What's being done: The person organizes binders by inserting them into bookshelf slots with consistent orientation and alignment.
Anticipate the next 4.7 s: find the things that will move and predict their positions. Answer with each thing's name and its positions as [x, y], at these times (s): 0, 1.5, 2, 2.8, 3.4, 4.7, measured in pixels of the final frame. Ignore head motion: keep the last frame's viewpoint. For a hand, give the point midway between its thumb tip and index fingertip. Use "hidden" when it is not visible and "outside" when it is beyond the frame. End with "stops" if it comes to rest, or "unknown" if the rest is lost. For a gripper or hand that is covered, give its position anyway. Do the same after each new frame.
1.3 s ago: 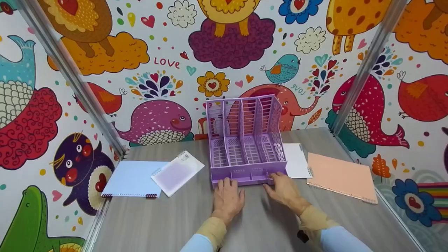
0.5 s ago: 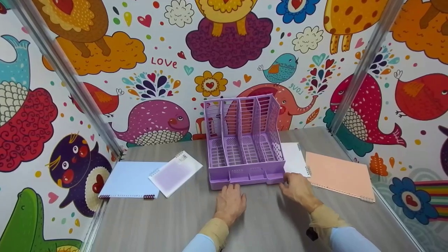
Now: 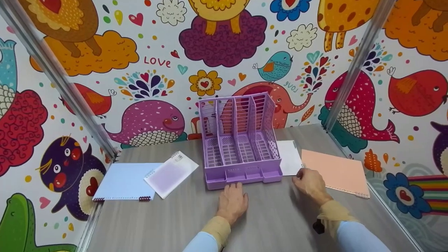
left hand: [242, 194] [272, 194] [282, 195] [292, 192] [294, 195] [290, 196]
right hand: [295, 182] [336, 182] [347, 181] [354, 191] [351, 193] [356, 178]

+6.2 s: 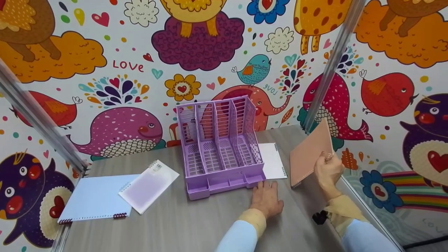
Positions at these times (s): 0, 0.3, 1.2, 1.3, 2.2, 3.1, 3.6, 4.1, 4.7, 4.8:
peach spiral notebook: [311, 153] [306, 152] [286, 146] [286, 145] [268, 136] [258, 128] [256, 125] [252, 125] stops
left hand: [278, 195] [280, 192] [276, 178] [275, 177] [259, 169] [249, 163] [200, 166] [183, 177] [189, 180] [189, 179]
right hand: [323, 159] [319, 157] [299, 151] [297, 148] [270, 153] [261, 144] [260, 140] stops

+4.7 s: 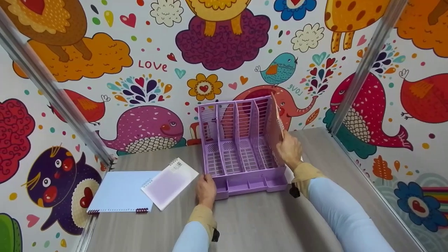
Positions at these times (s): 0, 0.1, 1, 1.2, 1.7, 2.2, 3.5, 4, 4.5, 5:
left hand: [208, 179] [208, 179] [207, 179] [207, 179] [208, 179] [207, 179] [205, 176] [201, 176] [180, 179] [154, 185]
right hand: [281, 142] [281, 141] [279, 146] [278, 146] [278, 146] [280, 145] [260, 169] [253, 172] [236, 177] [212, 182]

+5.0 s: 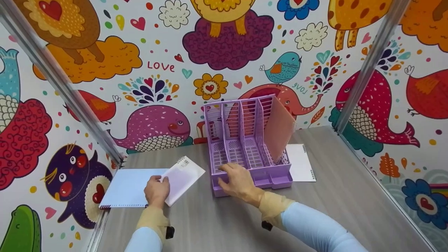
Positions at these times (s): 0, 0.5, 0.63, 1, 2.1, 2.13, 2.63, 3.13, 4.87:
light blue spiral notebook: [132, 188] [132, 188] [132, 188] [132, 188] [134, 187] [133, 187] [134, 187] [134, 186] [140, 196]
left hand: [162, 181] [137, 193] [133, 195] [123, 198] [118, 205] [118, 205] [119, 205] [125, 202] [118, 211]
right hand: [218, 178] [197, 191] [192, 195] [182, 204] [156, 223] [155, 223] [146, 229] [144, 227] [156, 226]

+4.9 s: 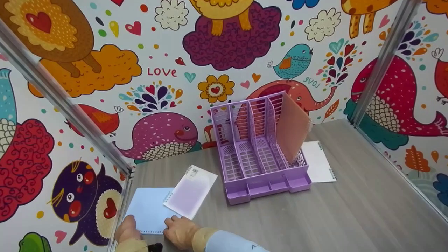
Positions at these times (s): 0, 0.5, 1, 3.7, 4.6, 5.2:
light blue spiral notebook: [151, 209] [153, 211] [150, 208] [179, 157] [201, 147] [211, 138]
right hand: [171, 240] [174, 240] [175, 237] [189, 185] [207, 168] [217, 159]

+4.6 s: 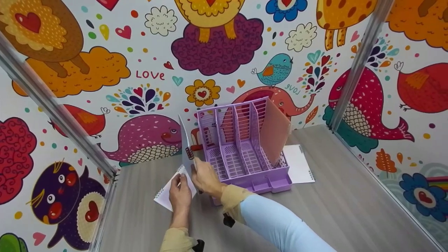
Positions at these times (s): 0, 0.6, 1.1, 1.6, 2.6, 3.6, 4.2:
light blue spiral notebook: [187, 148] [197, 140] [204, 136] [212, 132] [230, 127] [279, 107] [278, 116]
left hand: [181, 177] [195, 180] [206, 178] stops
right hand: [193, 169] [202, 160] [208, 157] [217, 154] [235, 151] [276, 132] [279, 135]

